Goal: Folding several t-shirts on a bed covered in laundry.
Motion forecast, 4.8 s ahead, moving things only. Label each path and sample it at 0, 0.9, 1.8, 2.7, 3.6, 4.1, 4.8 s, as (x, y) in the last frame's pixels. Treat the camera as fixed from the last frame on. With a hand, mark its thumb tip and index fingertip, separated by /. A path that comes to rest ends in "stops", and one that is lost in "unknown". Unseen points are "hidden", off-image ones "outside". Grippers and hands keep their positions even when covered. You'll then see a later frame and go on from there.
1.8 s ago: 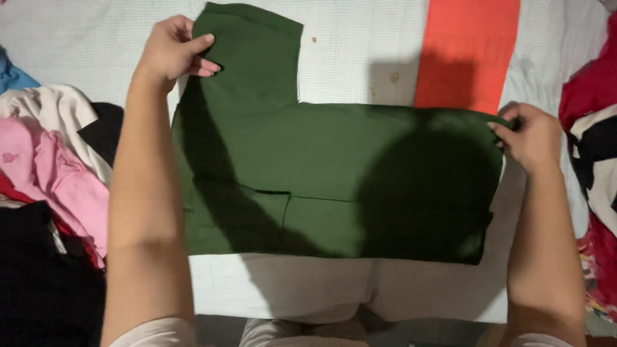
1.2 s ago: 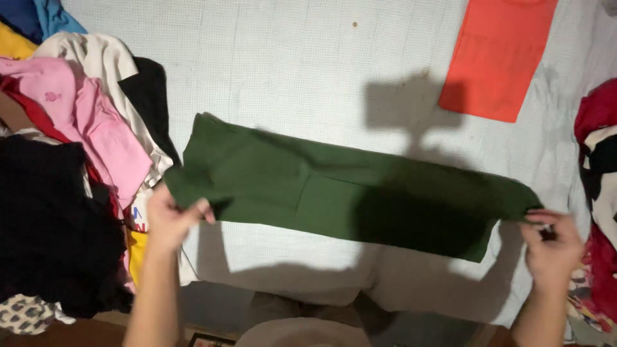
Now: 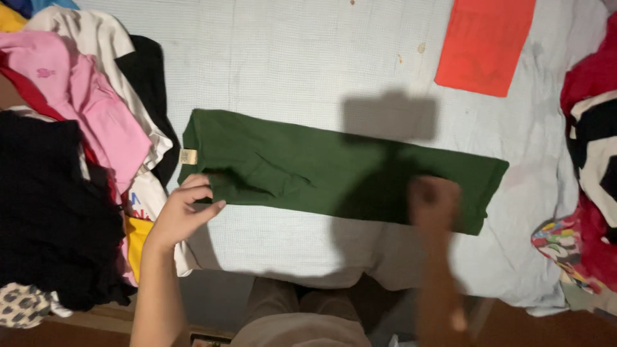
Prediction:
dark green t-shirt: (342, 173) (347, 166) (348, 172) (346, 178) (354, 176) (389, 179) (303, 167)
left hand: (222, 207)/(214, 204) (226, 146)/(223, 143) (223, 139)/(207, 138) (211, 172)/(195, 172) (253, 145)/(233, 117) (288, 169)/(284, 137) (220, 151)/(243, 142)
right hand: (417, 188)/(420, 181) (290, 153)/(295, 143) (303, 154)/(316, 130) (399, 206)/(408, 200) (483, 202)/(489, 197) (526, 205)/(537, 196) (304, 228)/(332, 167)

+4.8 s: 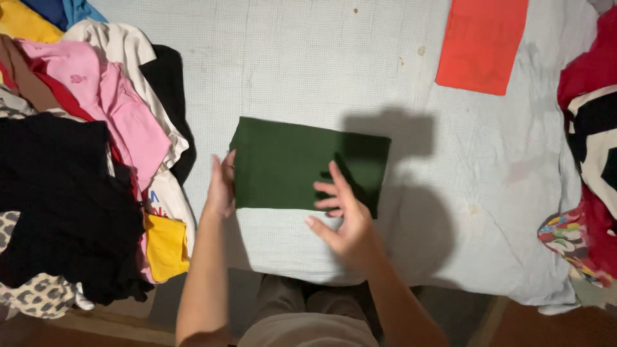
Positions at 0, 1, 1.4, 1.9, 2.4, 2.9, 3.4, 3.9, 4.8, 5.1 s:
dark green t-shirt: (308, 168) (309, 171) (309, 171) (315, 174) (369, 159) (340, 135) (336, 149) (361, 156) outside (499, 17)
left hand: (230, 155)/(251, 147) (305, 176)/(302, 147) (271, 172)/(267, 141) (310, 175)/(315, 151) (268, 158)/(309, 162) (277, 152)/(266, 130) (271, 141)/(260, 134) (285, 111)/(275, 92) (289, 97)/(299, 112) (288, 96)/(297, 110)
right hand: (311, 223)/(337, 165) (319, 176)/(325, 151) (381, 180)/(379, 161) (372, 190)/(359, 179) (431, 92)/(418, 99) (410, 140)/(409, 127) (406, 167)/(394, 164) (434, 191)/(411, 191) outside (492, 79)/(474, 57)

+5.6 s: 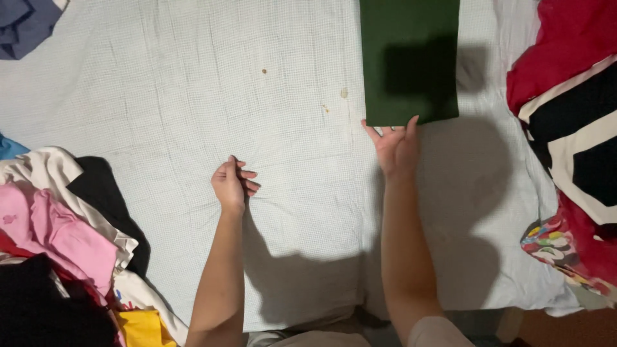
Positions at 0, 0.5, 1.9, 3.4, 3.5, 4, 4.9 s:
dark green t-shirt: (411, 56) (425, 51) (484, 61) (438, 63) stops
black t-shirt: (46, 308) (46, 308) (46, 308) (46, 308) (46, 308) (13, 326) hidden
left hand: (230, 157)/(243, 166) (278, 159)/(290, 156) (396, 18)/(422, 26) (27, 329)/outside (9, 345)/outside outside unknown
right hand: (419, 116)/(403, 98) (427, 102)/(421, 101) (435, 139)/(438, 127) (102, 304)/(76, 278) (56, 324)/(18, 294) outside unknown

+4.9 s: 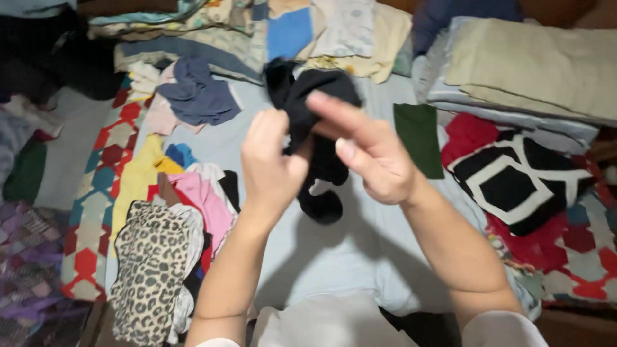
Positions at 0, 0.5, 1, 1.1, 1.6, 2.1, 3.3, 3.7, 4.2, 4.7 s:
black t-shirt: (316, 120) (355, 146) (351, 145) (353, 144) (332, 190) (346, 179) (365, 170) (417, 134) (406, 145) (402, 128)
left hand: (307, 143)/(292, 126) (255, 100)/(254, 69) (300, 111)/(301, 107) (314, 133)/(309, 115) (272, 177)/(277, 163) (282, 148)/(286, 133) (276, 156)/(277, 146) (288, 56)/(285, 48) (257, 46)/(266, 45) (258, 63)/(243, 33)
right hand: (343, 148)/(318, 108) (442, 112)/(465, 53) (407, 128)/(402, 134) (414, 128)/(409, 136) (399, 179)/(392, 168) (439, 146)/(442, 140) (468, 168)/(464, 150) outside/(608, 107) outside (608, 127)/outside

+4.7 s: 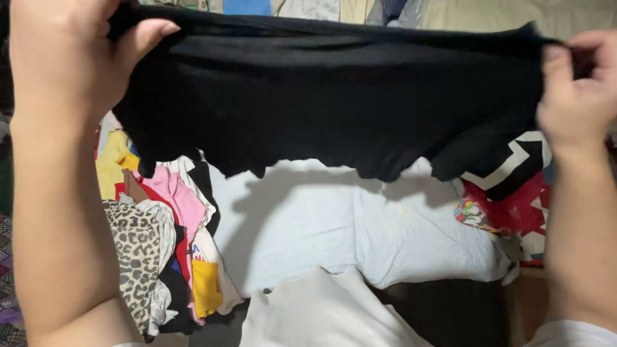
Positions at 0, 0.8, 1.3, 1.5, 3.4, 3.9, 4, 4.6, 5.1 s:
black t-shirt: (333, 96) (473, 212) (334, 194) (303, 189) (282, 122) (305, 173) (304, 177) (305, 191) (303, 199)
left hand: (155, 47)/(123, 14) (407, 278)/(427, 274) (266, 237)/(269, 233) (237, 240)/(240, 235) (197, 109)/(189, 101) (240, 226)/(234, 218) (242, 228)/(238, 222) (240, 275)/(223, 256) (244, 292)/(244, 292)
right hand: (552, 66)/(562, 58) (565, 79)/(559, 85) (303, 94)/(306, 97) (257, 114)/(259, 112) unknown

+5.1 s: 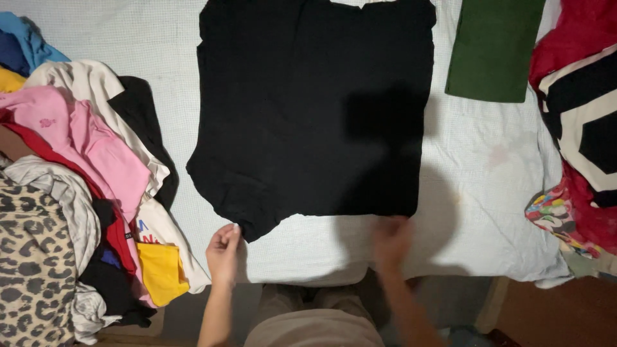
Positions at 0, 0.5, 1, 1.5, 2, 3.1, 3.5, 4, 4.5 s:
black t-shirt: (310, 111) (309, 120) (318, 116) (317, 113) (320, 81) stops
left hand: (234, 231)/(232, 228) (226, 235)/(230, 232) (224, 235)/(217, 228) (225, 208)/(228, 201) (209, 107)/(208, 101) (241, 96)/(230, 102) (241, 104)/(237, 97) (245, 117)/(241, 107) (232, 125)/(232, 97)
right hand: (371, 224)/(388, 221) (274, 230)/(278, 230) (339, 233)/(346, 225) (414, 208)/(409, 195) (427, 116)/(423, 118) (316, 122)/(324, 112) (296, 119)/(304, 105) (295, 128)/(300, 116) (296, 134)/(302, 108)

